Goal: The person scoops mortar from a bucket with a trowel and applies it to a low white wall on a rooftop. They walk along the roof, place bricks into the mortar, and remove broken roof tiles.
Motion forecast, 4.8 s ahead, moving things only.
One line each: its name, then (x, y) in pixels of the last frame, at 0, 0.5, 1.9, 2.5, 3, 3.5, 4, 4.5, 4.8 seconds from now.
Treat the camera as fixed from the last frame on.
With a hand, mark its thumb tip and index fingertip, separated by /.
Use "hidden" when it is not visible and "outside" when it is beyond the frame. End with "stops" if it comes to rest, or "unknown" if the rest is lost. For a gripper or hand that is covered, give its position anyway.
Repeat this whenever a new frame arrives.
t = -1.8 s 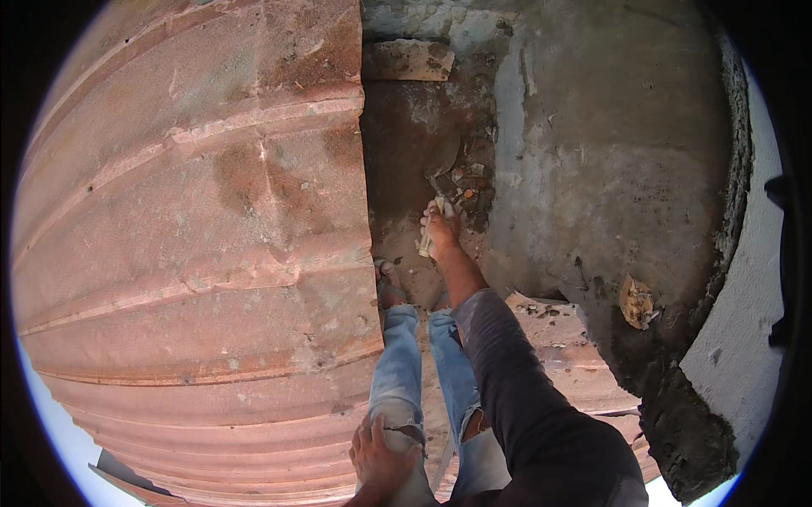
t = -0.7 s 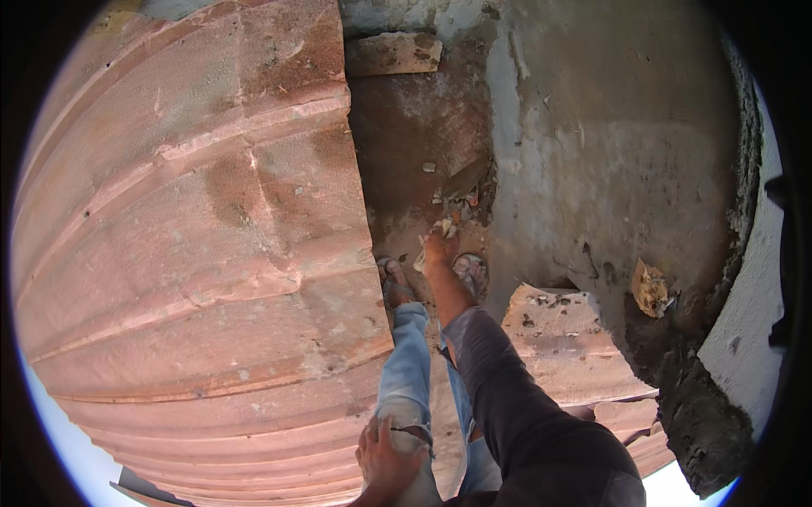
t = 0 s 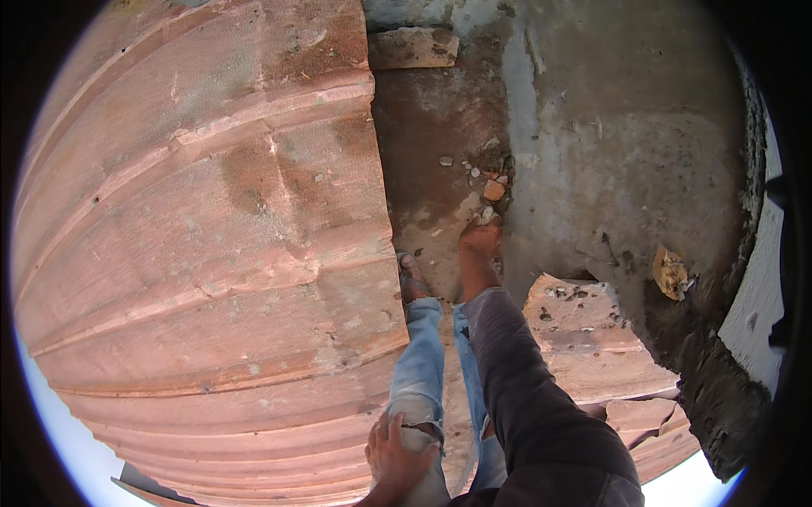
wooden-handled trowel: (483, 205) (490, 220) (441, 400) (469, 200) (430, 252) (481, 223) (481, 222) outside hidden
pile of brick and mortar rubble: (491, 186) (508, 210) hidden hidden (481, 213) (491, 207) (485, 207) outside hidden
left hand: (433, 446)/(399, 414) (437, 438)/(397, 407) (456, 473)/(396, 437) (437, 449)/(399, 415) (428, 450)/(393, 416) (431, 449)/(395, 417) (440, 440)/(393, 404) (423, 434)/(376, 385) (373, 411)/(323, 353)
right hand: (473, 222)/(487, 223) (478, 251)/(497, 250) (487, 449)/(491, 431) (453, 222)/(450, 223) (440, 284)/(455, 277) (469, 247)/(481, 251) (467, 275)/(491, 271) outside unknown

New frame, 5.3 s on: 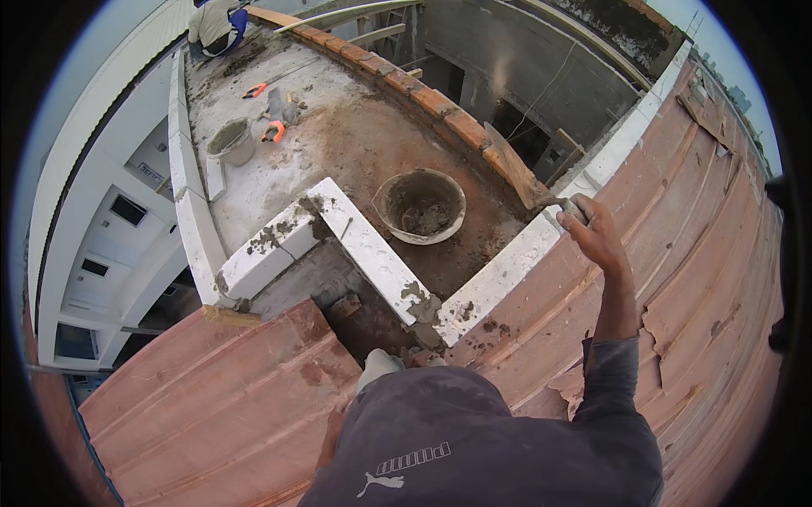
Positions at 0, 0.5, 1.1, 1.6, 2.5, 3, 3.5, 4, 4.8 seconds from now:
wooden-handled trowel: (525, 177) (505, 438) (441, 460) (387, 472) (517, 420) (518, 380) (452, 275) (432, 203) (428, 232)
large red metal roofing sheet with grey underside: (558, 399) (558, 399) (558, 399) (558, 399) (558, 399) (558, 399) (625, 400) (643, 404) outside
left hand: (352, 405)/(344, 403) (369, 330)/(363, 320) (396, 329)/(407, 329) (459, 421)/(465, 413) (656, 484)/(667, 469) (505, 416)/(496, 413) (439, 315)/(427, 302) (423, 229)/(415, 223) outside/(615, 506)
right hand: (562, 216)/(571, 224) (489, 452)/(490, 457) (328, 421)/(319, 426) (368, 462)/(362, 462) (500, 437)/(500, 437) (554, 438)/(544, 433) (584, 449)/(584, 450) (610, 465)/(613, 467) unknown

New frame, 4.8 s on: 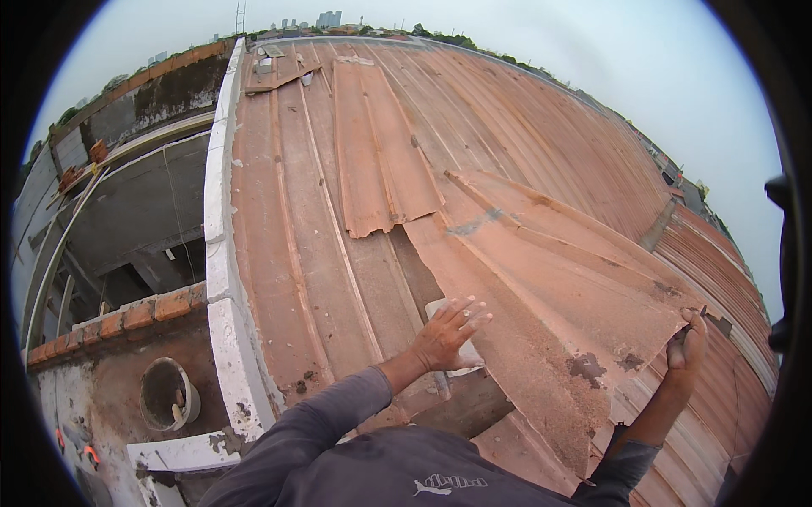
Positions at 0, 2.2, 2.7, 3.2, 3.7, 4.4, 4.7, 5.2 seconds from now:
large red metal roofing sheet with grey underside: (552, 285) (500, 186) (341, 275) (305, 305) (344, 256) (378, 224) (381, 177) (361, 140)
left hand: (478, 364)/(490, 315) outside (211, 153)/(210, 183) (212, 230)/(178, 255) (296, 188)/(235, 191) (343, 160)/(305, 150) (375, 152)/(340, 137) (382, 142)/(341, 131)
right hand: (688, 312)/(687, 307) (671, 134)/(680, 148) (411, 345)/(422, 329) (373, 362)/(377, 350) (414, 351)/(411, 326) (402, 315)/(433, 283) (415, 310)/(441, 284) (429, 306)/(447, 294)

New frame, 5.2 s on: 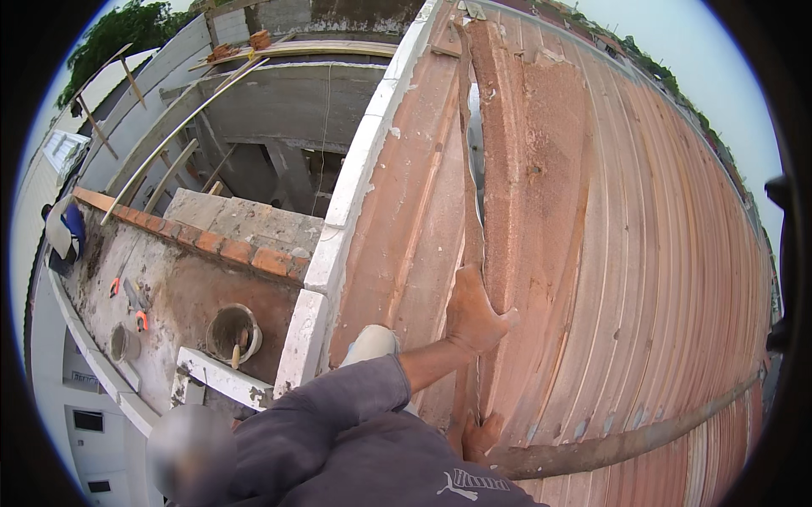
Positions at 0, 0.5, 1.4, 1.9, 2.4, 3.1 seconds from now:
large red metal roofing sheet with grey underside: (514, 234) (507, 153) (378, 155) (330, 156) (246, 169) (280, 94)
left hand: (512, 308)/(481, 268) (508, 163)/(477, 147) (269, 203)/(267, 235) (358, 290)/(355, 327) (320, 195)/(306, 239) (444, 220)/(433, 230)
right hand: (469, 414)/(488, 415) (501, 331)/(518, 334) (426, 123)/(424, 123) (383, 143)/(381, 144) (304, 117)/(299, 116) (515, 158)/(519, 158)

